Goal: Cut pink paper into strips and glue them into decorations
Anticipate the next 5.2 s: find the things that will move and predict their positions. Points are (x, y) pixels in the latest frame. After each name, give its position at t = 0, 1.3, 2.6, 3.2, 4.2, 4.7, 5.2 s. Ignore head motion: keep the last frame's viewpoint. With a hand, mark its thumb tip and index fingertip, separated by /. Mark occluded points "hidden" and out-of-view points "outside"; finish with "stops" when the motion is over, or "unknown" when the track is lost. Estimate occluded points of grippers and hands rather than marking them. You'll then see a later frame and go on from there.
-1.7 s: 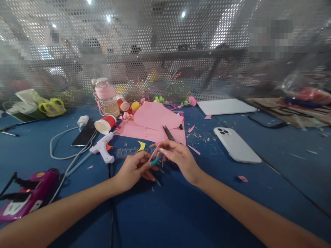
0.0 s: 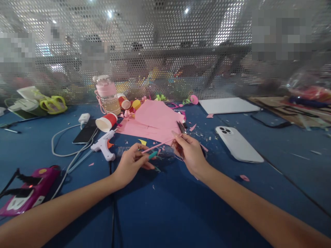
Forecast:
thin pink paper strip: (158, 145) (161, 144) (162, 149) (159, 148) (161, 153) (160, 153) (152, 150)
left hand: (153, 155)/(147, 151) (147, 147)/(147, 150) (146, 153)/(152, 153) (152, 158)/(155, 157) (155, 162)/(157, 161) (153, 162)/(158, 161) (153, 160)/(154, 156)
right hand: (171, 134)/(177, 143) (174, 132)/(180, 144) (171, 140)/(170, 151) (170, 144)/(167, 146) (170, 142)/(170, 154) (166, 147)/(166, 147) (177, 137)/(180, 135)

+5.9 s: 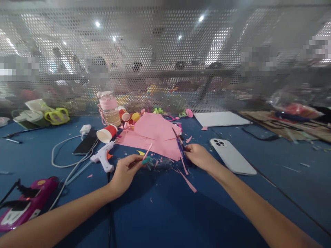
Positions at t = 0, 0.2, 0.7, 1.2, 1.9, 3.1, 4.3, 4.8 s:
thin pink paper strip: (146, 154) (142, 147) (142, 144) (143, 145) (143, 151) (143, 151) (136, 149) (139, 148)
blue-handled scissors: (182, 147) (183, 137) (198, 140) (186, 150) (178, 154) (179, 155) (166, 159) (167, 162)
left hand: (145, 161)/(147, 160) (141, 156)/(144, 155) (137, 150)/(142, 150) (136, 149)/(141, 149) (140, 153)/(144, 153) (142, 157)/(147, 154) (137, 149)/(136, 156) (138, 153)/(136, 158)
right hand: (180, 152)/(186, 156) (175, 143)/(177, 145) (177, 146)/(184, 149) (171, 153)/(172, 146) (170, 155)/(181, 154) (167, 154)/(180, 169) (153, 152)/(167, 172) (153, 155)/(168, 166)

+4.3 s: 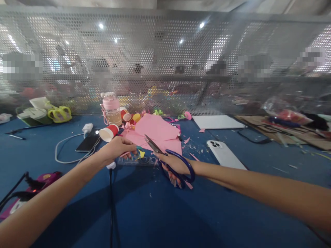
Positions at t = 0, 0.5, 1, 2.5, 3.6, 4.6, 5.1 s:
thin pink paper strip: (138, 147) (141, 146) (143, 145) (155, 153) (156, 167) (157, 169) (152, 171)
blue-handled scissors: (165, 157) (166, 159) (184, 151) (182, 156) stops
left hand: (139, 147)/(137, 153) (139, 151)/(137, 155) (140, 152)/(140, 149) (145, 155)/(142, 150) (147, 162)/(140, 153) (147, 165)/(149, 160) (150, 177)/(152, 166)
right hand: (153, 150)/(166, 169) (153, 153)/(167, 164) (180, 151)/(185, 157) (162, 155)/(165, 157) (158, 169)/(161, 179) (162, 164)/(163, 169) (133, 130)/(132, 131)

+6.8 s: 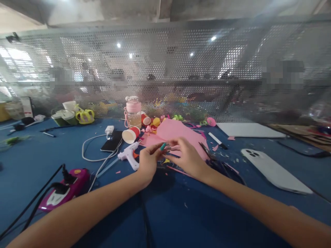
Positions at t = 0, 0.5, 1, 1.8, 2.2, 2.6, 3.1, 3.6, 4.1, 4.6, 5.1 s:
white hot glue gun: (128, 154) (128, 154) (141, 138) (212, 153) (215, 160) (217, 162) (218, 169) (219, 167) (221, 164) stops
small pink paper star: hidden hidden hidden hidden hidden hidden (172, 158) (169, 153) stops
left hand: (167, 146)/(166, 144) (163, 143)/(165, 140) (192, 195)/(197, 202) (164, 151)/(166, 145) (164, 151)/(167, 149) (169, 156)/(172, 152) (175, 161)/(171, 155) (172, 156)/(172, 152) (169, 147)/(170, 148) (172, 148)/(169, 146) (174, 154)/(170, 150)

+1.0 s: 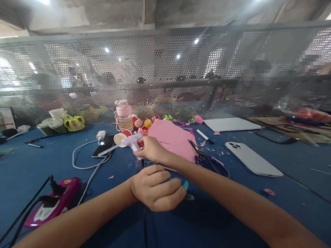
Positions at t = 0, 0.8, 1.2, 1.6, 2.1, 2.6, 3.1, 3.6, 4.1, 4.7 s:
white hot glue gun: (132, 142) (198, 150) (200, 156) (202, 158) (203, 164) (204, 162) (206, 160) stops
small pink paper star: hidden hidden hidden hidden (163, 158) (160, 154) (158, 152) (159, 150) (159, 152) (163, 159)
left hand: (179, 192)/(184, 198) (155, 152)/(157, 147) (155, 152)/(158, 150) (160, 157)/(163, 153) (166, 161)/(162, 155) (162, 157)/(162, 152) (159, 149)/(160, 149) (162, 149)/(159, 147) (164, 154)/(161, 151) (171, 163)/(165, 157)
right hand: (134, 154)/(134, 150) (196, 154)/(191, 153) (198, 158)/(194, 166) (200, 160)/(204, 171) (197, 169)/(199, 179) (200, 166)/(204, 178) (203, 163)/(207, 173) (203, 164)/(205, 174) (205, 165)/(206, 174) (204, 166)/(203, 173)

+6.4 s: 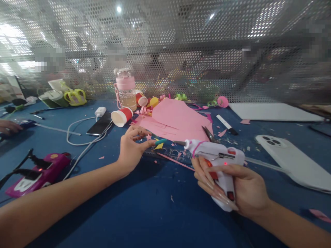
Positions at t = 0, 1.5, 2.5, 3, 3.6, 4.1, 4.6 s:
white hot glue gun: (218, 159) (218, 160) (218, 165) stops
small pink paper star: (149, 137) (156, 141) (163, 148) hidden hidden hidden hidden
left hand: (157, 139)/(152, 136) (158, 140)/(162, 133) (165, 147)/(162, 142) (166, 150)/(164, 143) stops
right hand: (214, 165)/(212, 179) (212, 168)/(223, 183) (214, 174)/(200, 178) (207, 172)/(201, 183) (205, 173)/(204, 191) (204, 172)/(202, 187) (203, 172)/(196, 177)

